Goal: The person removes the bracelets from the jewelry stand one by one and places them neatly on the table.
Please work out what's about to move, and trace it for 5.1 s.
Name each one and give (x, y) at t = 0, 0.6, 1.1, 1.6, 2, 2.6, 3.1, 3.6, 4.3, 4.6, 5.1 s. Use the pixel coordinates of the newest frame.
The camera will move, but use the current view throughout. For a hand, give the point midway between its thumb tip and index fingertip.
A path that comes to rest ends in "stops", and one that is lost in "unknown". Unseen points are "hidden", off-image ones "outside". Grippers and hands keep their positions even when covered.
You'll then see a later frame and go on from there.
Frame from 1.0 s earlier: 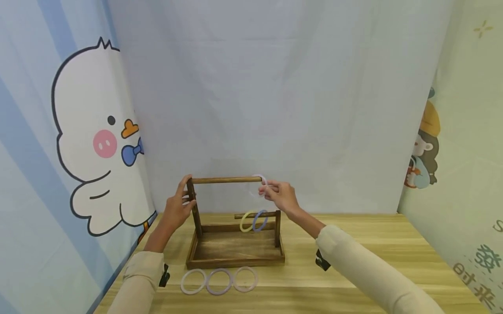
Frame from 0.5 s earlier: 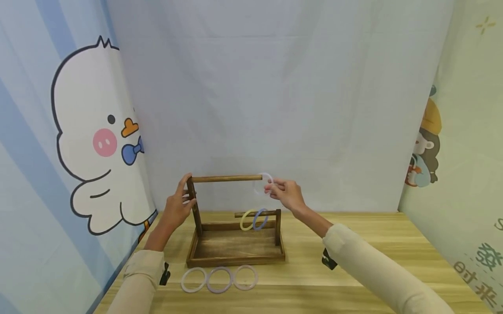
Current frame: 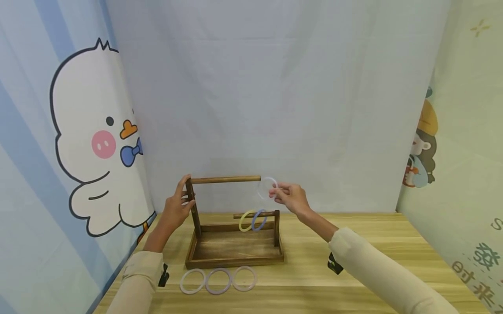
pale lavender bracelet: (268, 188) (268, 197) (269, 212) (266, 239) (267, 260) (268, 273) (268, 276) stops
right hand: (269, 185) (272, 191) (275, 205) (270, 228) (270, 247) (270, 259) (272, 261) (273, 263) (273, 259) (270, 255) (257, 243)

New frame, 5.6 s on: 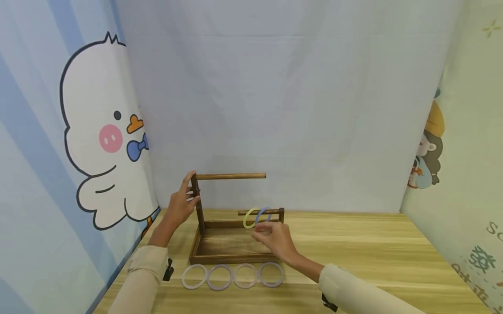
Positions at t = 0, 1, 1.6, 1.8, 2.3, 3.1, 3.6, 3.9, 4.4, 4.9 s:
yellow bracelet: (251, 218) (251, 218) (249, 217) (246, 218) (241, 219) (232, 227) (225, 239) (220, 246) (215, 255) (210, 262)
right hand: (250, 227) (241, 219) (245, 219) (245, 218) (243, 218) (237, 224) (231, 235) (226, 240) (221, 253) (216, 258)

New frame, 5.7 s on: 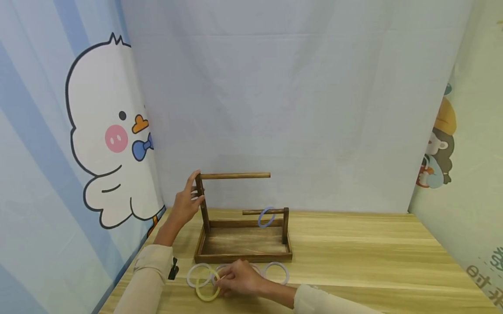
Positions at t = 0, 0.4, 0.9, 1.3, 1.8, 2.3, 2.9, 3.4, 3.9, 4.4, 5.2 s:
yellow bracelet: (207, 287) (206, 294) (204, 297) stops
right hand: (215, 275) (214, 277) (212, 280) (213, 281) (214, 282) (216, 280) (232, 262) (245, 254) (253, 242) (259, 230) (254, 222)

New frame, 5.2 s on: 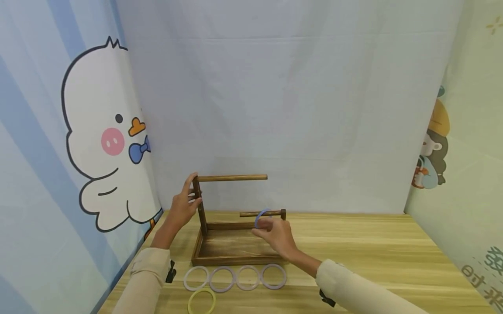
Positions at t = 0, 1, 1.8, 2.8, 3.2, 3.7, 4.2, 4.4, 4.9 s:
blue bracelet: (263, 219) (255, 218) (245, 220) (234, 228) (232, 235) (232, 252) (230, 267) (228, 274) (228, 288)
right hand: (251, 224) (247, 221) (248, 219) (241, 224) (240, 230) (241, 245) (238, 257) (236, 263) (236, 273)

